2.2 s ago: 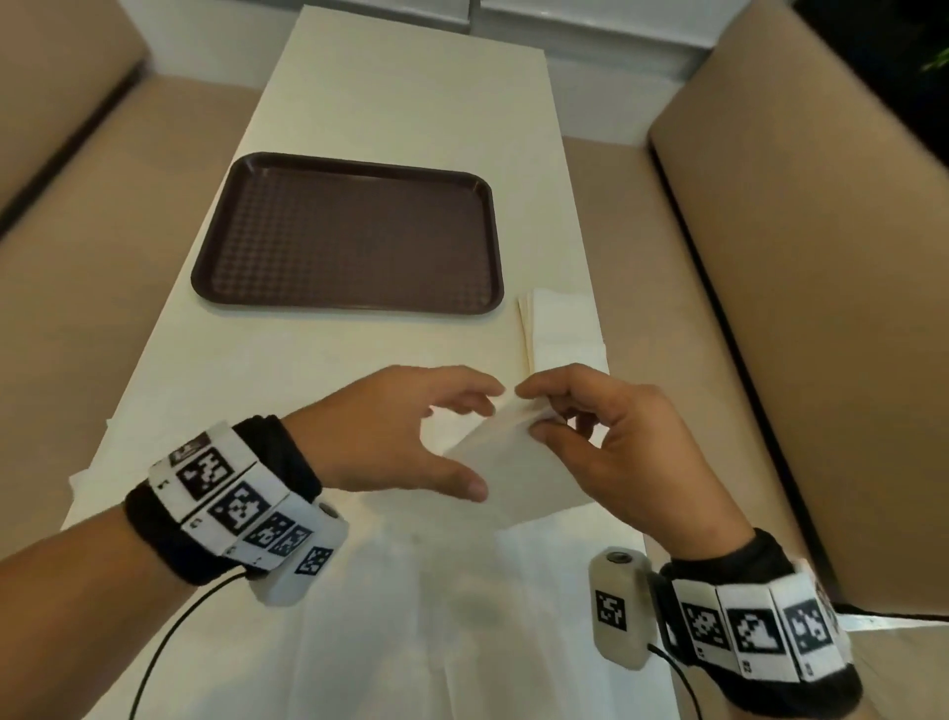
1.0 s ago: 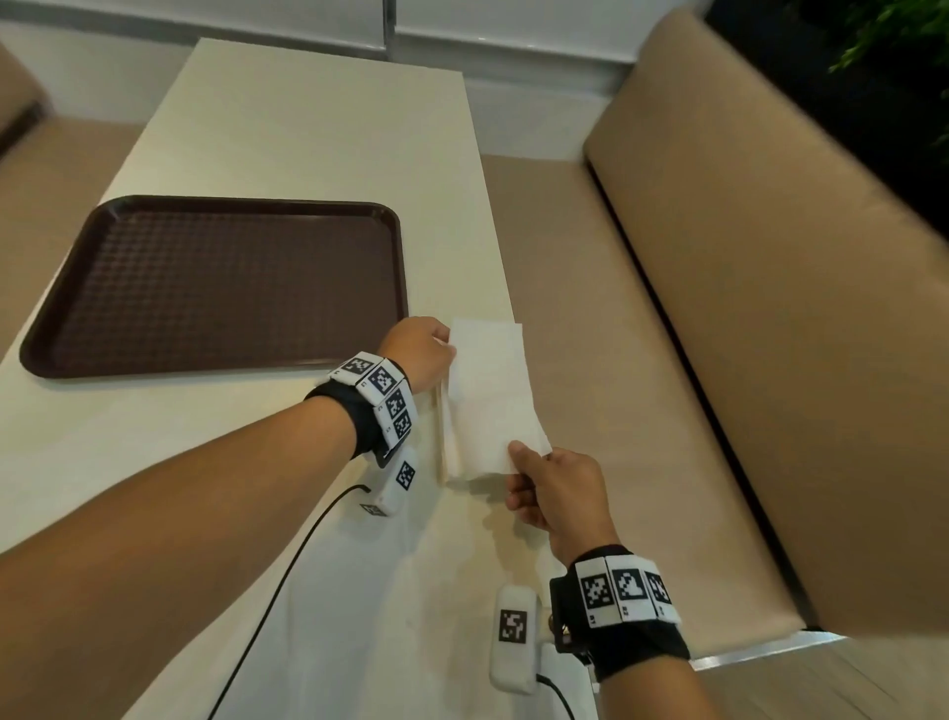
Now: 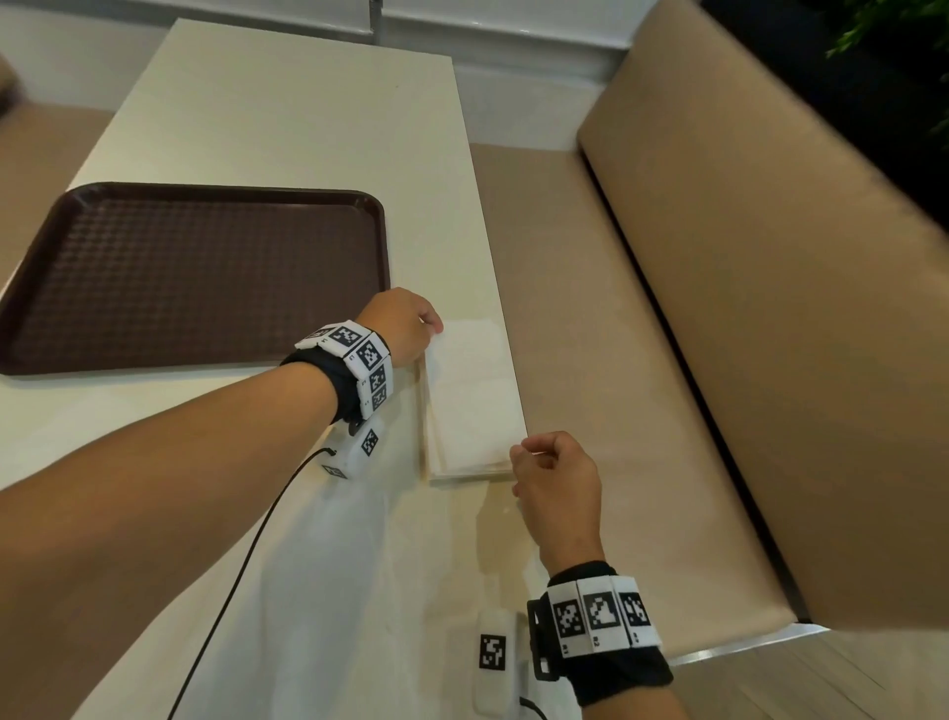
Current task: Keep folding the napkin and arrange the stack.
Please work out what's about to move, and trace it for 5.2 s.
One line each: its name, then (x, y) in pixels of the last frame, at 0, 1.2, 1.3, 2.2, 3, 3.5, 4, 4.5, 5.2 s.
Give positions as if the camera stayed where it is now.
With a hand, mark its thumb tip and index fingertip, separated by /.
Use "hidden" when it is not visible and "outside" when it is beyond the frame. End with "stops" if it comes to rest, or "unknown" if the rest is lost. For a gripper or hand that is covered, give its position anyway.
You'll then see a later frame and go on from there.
left hand: (426, 321)/(439, 331) (458, 502)/(433, 395) (458, 498)/(437, 403) (455, 352)/(486, 315) outside/(290, 695) outside/(267, 707) outside/(288, 669) outside/(303, 676) outside/(341, 630)
right hand: (523, 443)/(526, 442) (521, 433)/(518, 447) (518, 434)/(516, 448) (436, 468)/(453, 403) outside/(450, 610) (482, 666)/(476, 607) (469, 646)/(459, 595) (469, 630)/(475, 612) outside

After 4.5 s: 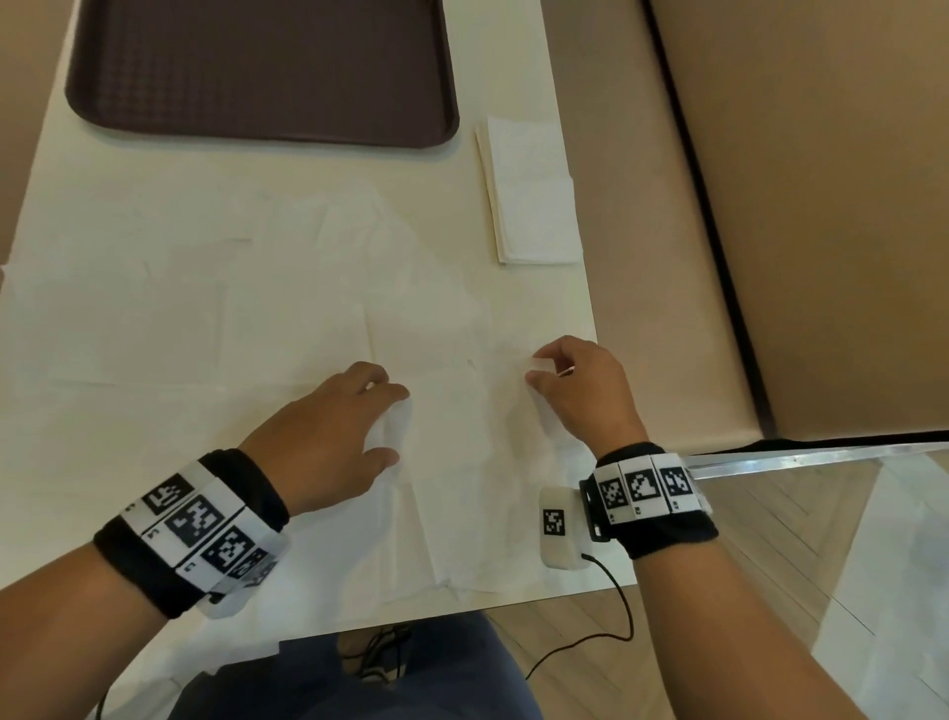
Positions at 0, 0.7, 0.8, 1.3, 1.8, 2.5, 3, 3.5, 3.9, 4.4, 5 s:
white paper napkin: (489, 468) (517, 441) (511, 441) (499, 317) (479, 403) (513, 378) (528, 358) (557, 179) (548, 180) (544, 184) (543, 186)
left hand: (400, 444)/(410, 381) (483, 407)/(495, 270) (515, 401)/(537, 282) (445, 278)/(448, 273) (388, 266)/(417, 313) (476, 356)/(487, 282) (520, 318)/(533, 299) (525, 145)/(524, 142) (512, 113)/(497, 135) (510, 127)/(493, 136) (507, 130)/(490, 135)
right hand: (533, 367)/(535, 359) (561, 333)/(563, 334) (553, 323)/(556, 322) (565, 334)/(569, 315) (604, 291)/(584, 282) (599, 261)/(606, 244) (562, 230)/(554, 212) (561, 256)/(555, 260) (559, 234)/(547, 261) (556, 230)/(532, 269) (556, 225)/(540, 268)

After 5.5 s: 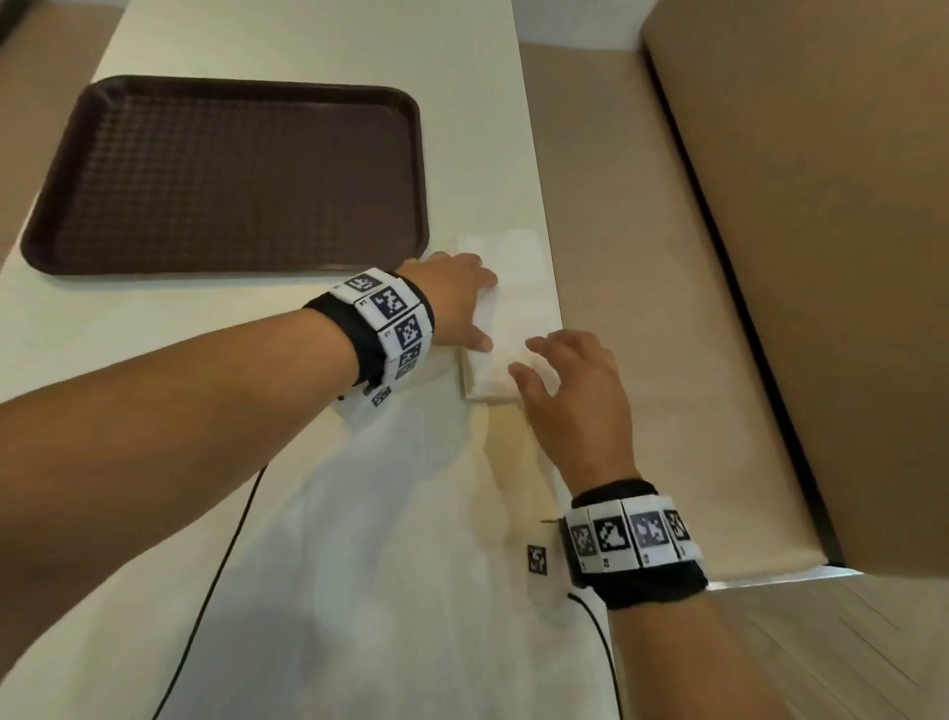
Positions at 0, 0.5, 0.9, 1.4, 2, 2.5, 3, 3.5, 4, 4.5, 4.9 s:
white paper napkin: hidden hidden (385, 510) (385, 510) (333, 505) (263, 415) (364, 472) (472, 438) (510, 322) stops
left hand: (494, 343)/(490, 281) (372, 451)/(377, 362) (274, 602)/(295, 471) (264, 604)/(279, 482) (235, 608)/(243, 482) (175, 555)/(193, 380) (319, 469)/(347, 446) (432, 326)/(446, 339) (477, 232)/(478, 232) (473, 231)/(477, 231) (484, 244)/(470, 229)
right hand: (520, 365)/(529, 345) (427, 429)/(449, 396) (387, 425)/(400, 413) (387, 437)/(374, 417) (315, 383)/(295, 380) (301, 323)/(168, 387) (317, 354)/(349, 323) (471, 453)/(469, 428) (547, 363)/(548, 366) (547, 351)/(559, 351) (539, 374)/(565, 374)

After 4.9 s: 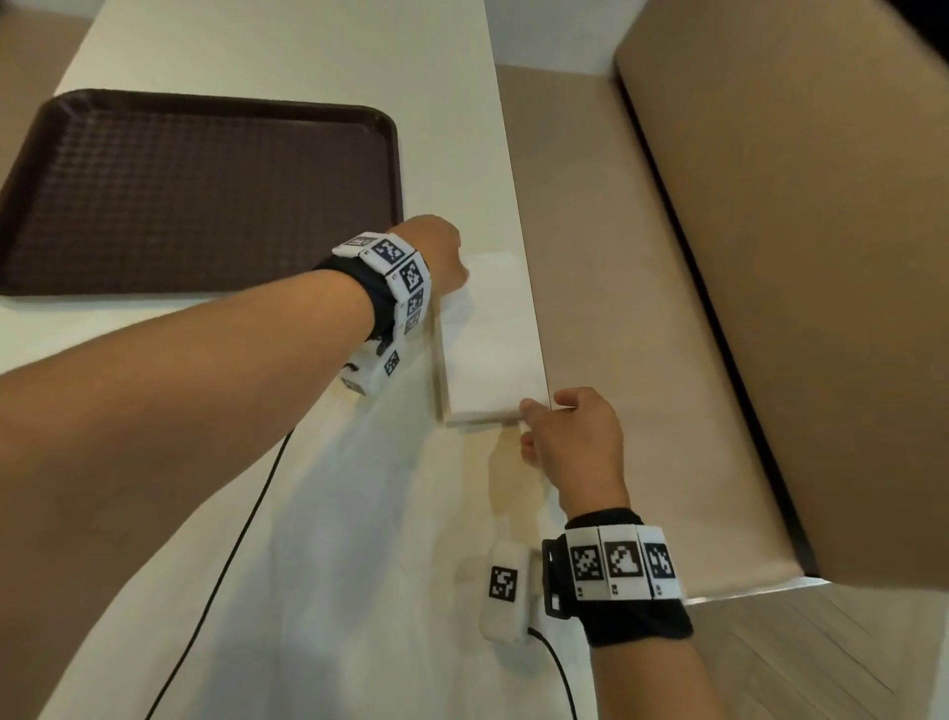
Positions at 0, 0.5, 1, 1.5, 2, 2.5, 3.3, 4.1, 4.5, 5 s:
white paper napkin: (492, 336) (472, 326) (472, 326) (472, 326) (472, 326) hidden hidden hidden hidden hidden
white paper napkin: hidden hidden (320, 474) (314, 454) (275, 409) (254, 331) (404, 394) (491, 331) stops
left hand: (462, 263)/(448, 247) (396, 314)/(388, 280) (226, 605)/(244, 475) (222, 597)/(236, 474) (225, 599)/(239, 480) (206, 523)/(195, 410) (374, 346)/(400, 334) (450, 263)/(442, 272) (449, 264)/(443, 249) (463, 282)/(457, 244)
right hand: (518, 395)/(544, 393) (500, 445)/(509, 430) (341, 426)/(365, 437) (337, 431)/(357, 433) (309, 363)/(317, 379) (313, 313)/(310, 321) (421, 374)/(452, 346) (522, 383)/(523, 404) (522, 385)/(532, 404) (527, 383)/(549, 390)

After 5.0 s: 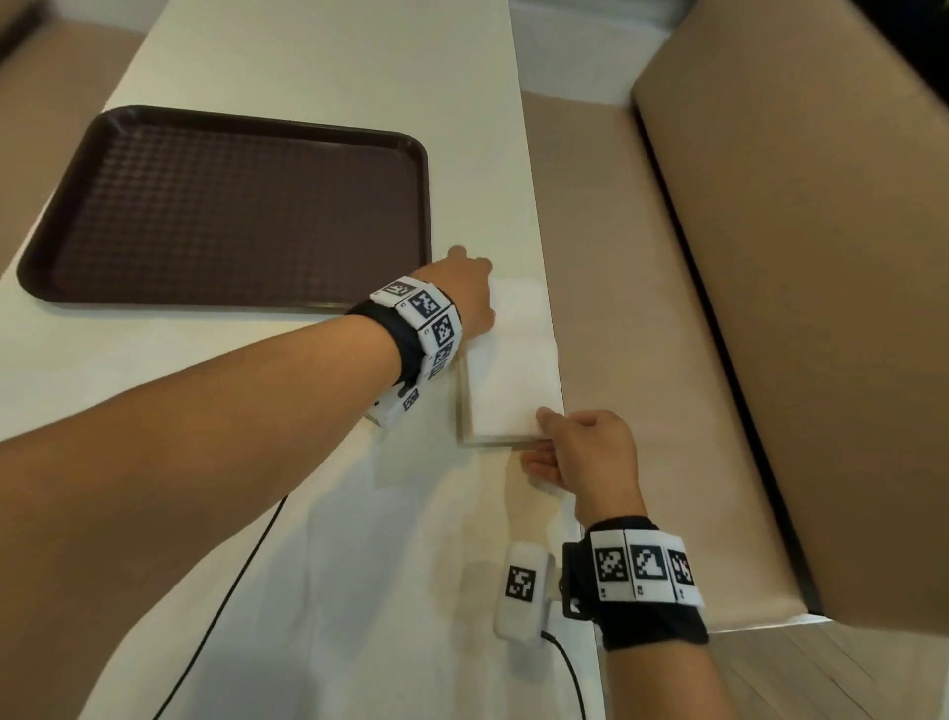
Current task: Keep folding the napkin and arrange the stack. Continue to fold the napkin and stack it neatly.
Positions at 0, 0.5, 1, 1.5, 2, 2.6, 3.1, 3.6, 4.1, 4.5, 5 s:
white paper napkin: hidden hidden outside outside outside outside outside outside outside (453, 483) (518, 370)
left hand: (489, 307)/(484, 270) (464, 379)/(476, 321) outside/(259, 699) outside/(253, 699) outside/(254, 700) outside/(256, 694) outside/(286, 629) (270, 664)/(298, 544) outside/(405, 697) (417, 483)/(438, 433) (487, 314)/(490, 317)
right hand: (547, 409)/(568, 416) (466, 461)/(482, 430) (452, 718)/(461, 608) (443, 689)/(472, 641) (456, 691)/(461, 676) (501, 664)/(497, 671) (565, 701)/outside (474, 698)/outside (404, 618)/(429, 577) (486, 576)/(490, 580) (530, 445)/(525, 464)

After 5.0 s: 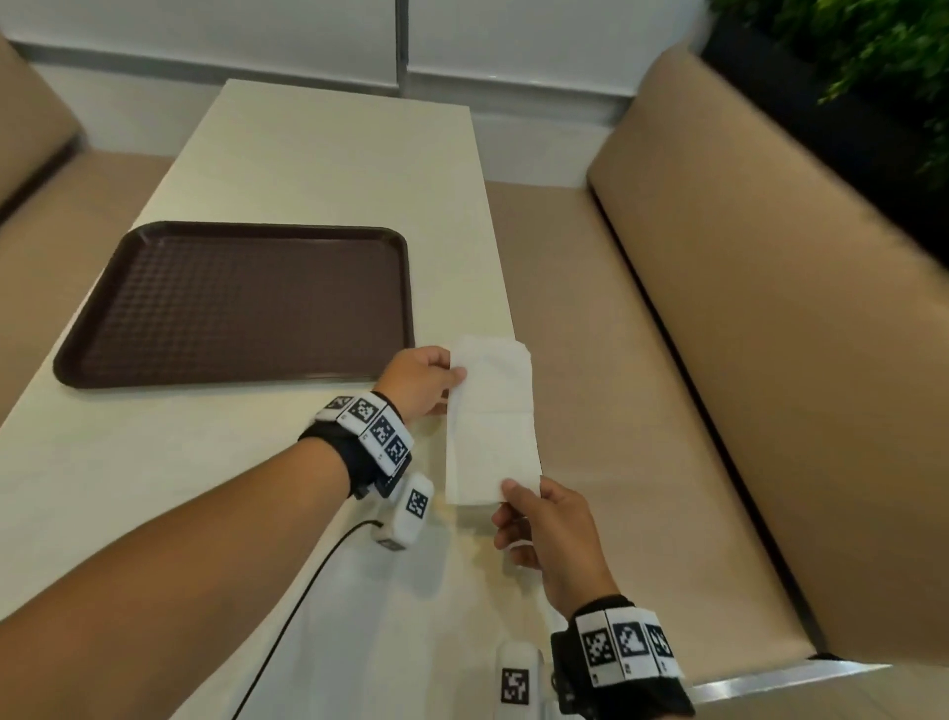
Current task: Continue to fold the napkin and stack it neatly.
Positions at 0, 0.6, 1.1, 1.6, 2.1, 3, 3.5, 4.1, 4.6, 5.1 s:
white paper napkin: hidden hidden hidden outside outside (429, 710) outside (482, 462) (489, 400) (487, 413)
left hand: (462, 373)/(464, 376) (456, 364)/(453, 355) (469, 407)/(463, 386) outside/(256, 698) outside outside/(276, 638) outside/(440, 633) (462, 426)/(476, 406) (465, 357)/(464, 366) (456, 360)/(449, 340)
right hand: (506, 486)/(503, 504) (508, 460)/(504, 486) (518, 462)/(529, 463) (412, 679)/(429, 641) (408, 668)/(406, 669) (546, 588)/(537, 585) (474, 552)/(457, 578) (496, 512)/(488, 506) (508, 435)/(505, 448) (508, 438)/(520, 450)

